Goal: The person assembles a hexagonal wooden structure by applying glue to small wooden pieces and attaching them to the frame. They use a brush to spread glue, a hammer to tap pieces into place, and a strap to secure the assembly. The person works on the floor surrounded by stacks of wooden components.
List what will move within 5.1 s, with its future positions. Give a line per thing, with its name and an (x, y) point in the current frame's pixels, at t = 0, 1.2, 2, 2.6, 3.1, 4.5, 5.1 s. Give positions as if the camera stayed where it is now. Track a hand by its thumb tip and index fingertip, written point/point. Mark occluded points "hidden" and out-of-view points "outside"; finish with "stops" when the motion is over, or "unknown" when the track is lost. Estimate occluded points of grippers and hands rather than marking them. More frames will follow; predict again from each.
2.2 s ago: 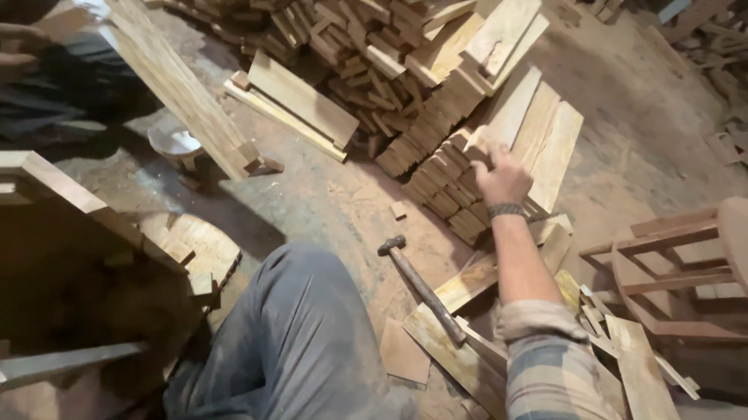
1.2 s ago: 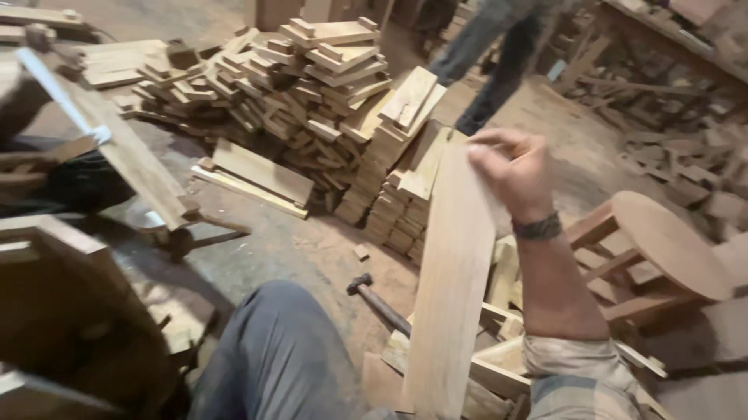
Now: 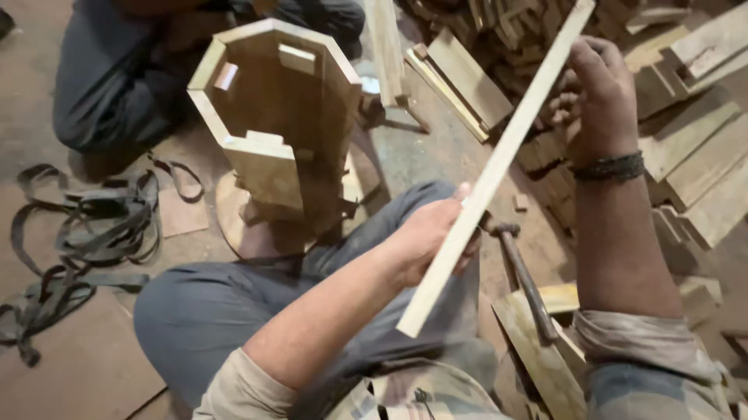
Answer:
plain wooden plank: (497, 169) (322, 184) (311, 181) (312, 170) (316, 185) (350, 170) (361, 172)
left hand: (463, 194)/(478, 230) (284, 176)/(282, 146) (296, 177)/(285, 144) (289, 173)/(296, 161) (291, 167)/(293, 157) (258, 208)/(168, 118) (268, 227)/(240, 160)
right hand: (581, 51)/(572, 47) (362, 171)/(349, 162) (336, 173)/(324, 156) (321, 171)/(313, 155) (332, 172)/(314, 161) (356, 198)/(374, 159) (321, 220)/(331, 198)

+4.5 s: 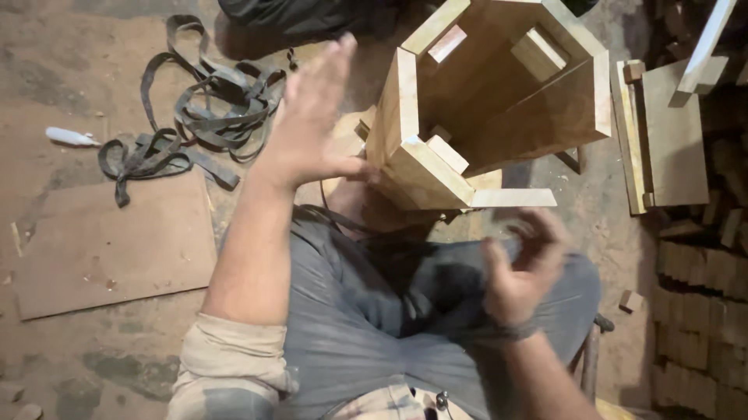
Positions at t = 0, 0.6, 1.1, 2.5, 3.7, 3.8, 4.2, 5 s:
left hand: (378, 186)/(343, 49) (365, 189)/(374, 105) (363, 184)/(367, 139) (299, 88)/(329, 37) (441, 272)/(480, 205) (443, 268)/(470, 206) (393, 190)/(346, 121) (395, 188)/(342, 79)
right hand: (485, 234)/(532, 204) (418, 208)/(438, 189) (403, 216)/(425, 209) (454, 228)/(502, 201) (415, 366)/(450, 299) (418, 359)/(445, 301) (500, 237)/(568, 180) (742, 154)/outside

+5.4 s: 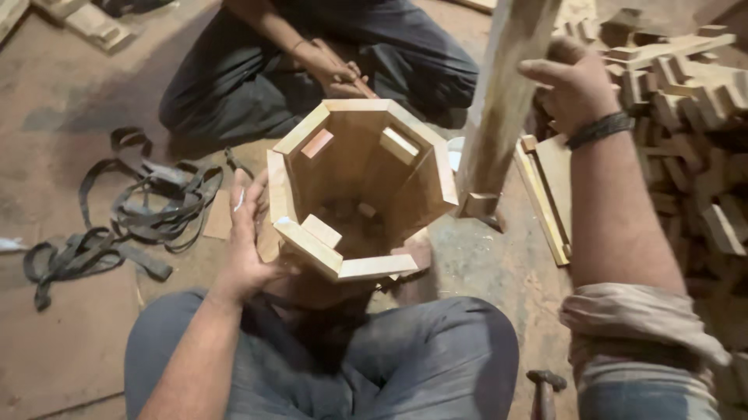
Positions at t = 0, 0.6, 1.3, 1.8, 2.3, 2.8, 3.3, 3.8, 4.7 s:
wooden plank with small blocks: (505, 99) (687, 257) (736, 316) outside (716, 416) (674, 344) outside (542, 317) (450, 274)
left hand: (300, 271)/(248, 172) (547, 264)/(531, 231) (635, 245)/(599, 240) (627, 225)/(632, 202) (508, 299)/(489, 225) (636, 353)/(637, 325) (639, 328)/(662, 317) (374, 268)/(364, 229) (363, 295)/(360, 272)
right hand: (527, 67)/(532, 42) (605, 223)/(632, 239) (666, 296)/outside (689, 278)/(687, 272) outside (633, 376)/(668, 358) (715, 364)/outside (591, 324)/(581, 269) (501, 280)/(473, 265)

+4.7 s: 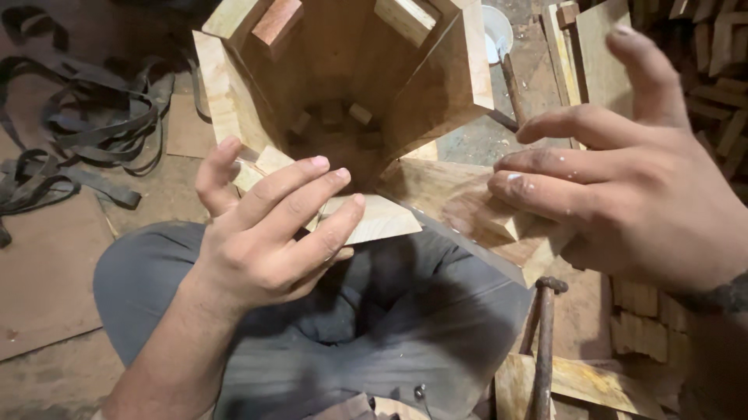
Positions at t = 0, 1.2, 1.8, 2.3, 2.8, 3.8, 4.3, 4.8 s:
wooden plank with small blocks: (479, 216) (449, 205) (427, 174) (446, 164) (449, 153) stops
left hand: (361, 238)/(356, 207) (346, 250)/(349, 217) (352, 226)/(365, 193) (357, 215)/(369, 181) (363, 208)/(373, 180) (367, 207)/(378, 168) (351, 220)/(184, 75) (350, 227)/(199, 67)
right hand: (534, 209)/(501, 192) (479, 181)/(452, 172) (465, 136)/(434, 136) (485, 141)/(447, 131) (424, 166)/outside (442, 204)/(424, 114) (459, 200)/(507, 47) (432, 211)/(529, 37)

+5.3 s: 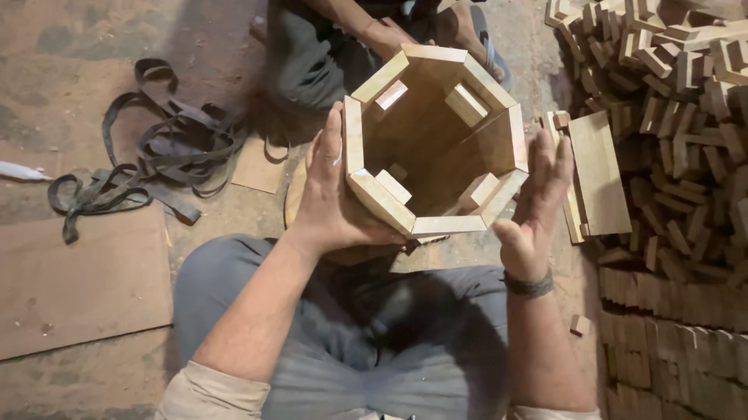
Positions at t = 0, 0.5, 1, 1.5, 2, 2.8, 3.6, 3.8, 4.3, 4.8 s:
dark rubber strap loop: (187, 146) (190, 150) (192, 153) (158, 191) (403, 395) (434, 278) (392, 192) (444, 185) (469, 194) (461, 194)
left hand: (405, 245)/(333, 113) (184, 130)/(190, 129) (216, 170)/(197, 138) (144, 180)/(143, 170) (374, 410)/(375, 400) (415, 246)/(411, 223) outside (400, 56)/(408, 58) (396, 193)/(410, 139) (395, 216)/(400, 156)
right hand: (495, 224)/(564, 148) (548, 214)/(522, 211) (543, 210)/(520, 206) (542, 240)/(522, 235) (447, 401)/(442, 389) (456, 388)/(477, 396) (373, 372)/(405, 378) (455, 312)/(478, 318) (484, 271)/(493, 259) (479, 271)/(495, 258)

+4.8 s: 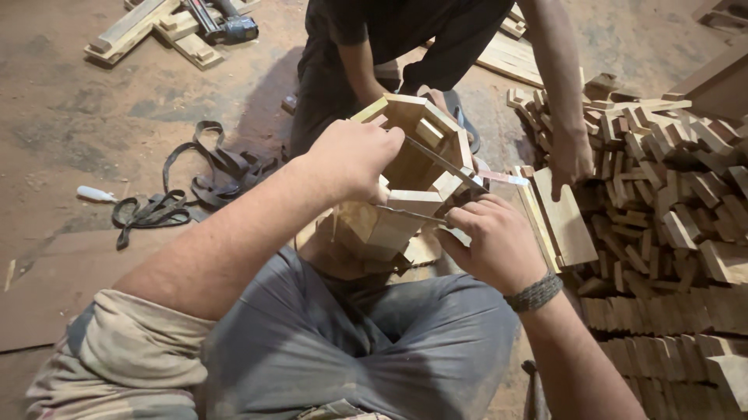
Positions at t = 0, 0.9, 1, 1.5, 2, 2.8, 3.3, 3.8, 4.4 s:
dark rubber strap loop: (427, 184) (435, 158) (434, 158) (427, 161) (421, 169) (409, 201) (413, 217) (410, 209) (407, 220)
left hand: (379, 200)/(382, 154) (398, 179)/(395, 129) (393, 175)/(389, 135) (380, 151)/(379, 134) (379, 161)/(371, 139) (377, 217)/(368, 207) (356, 231)/(356, 221) (355, 223)/(351, 214) (360, 223)/(356, 216)
right hand: (441, 236)/(451, 225) (456, 198)/(457, 187) (456, 201)/(459, 189) (459, 220)/(471, 212) (463, 193)/(469, 178) (455, 215)/(472, 206) (467, 234)/(473, 220) (453, 226)/(455, 203) (453, 232)/(465, 218)

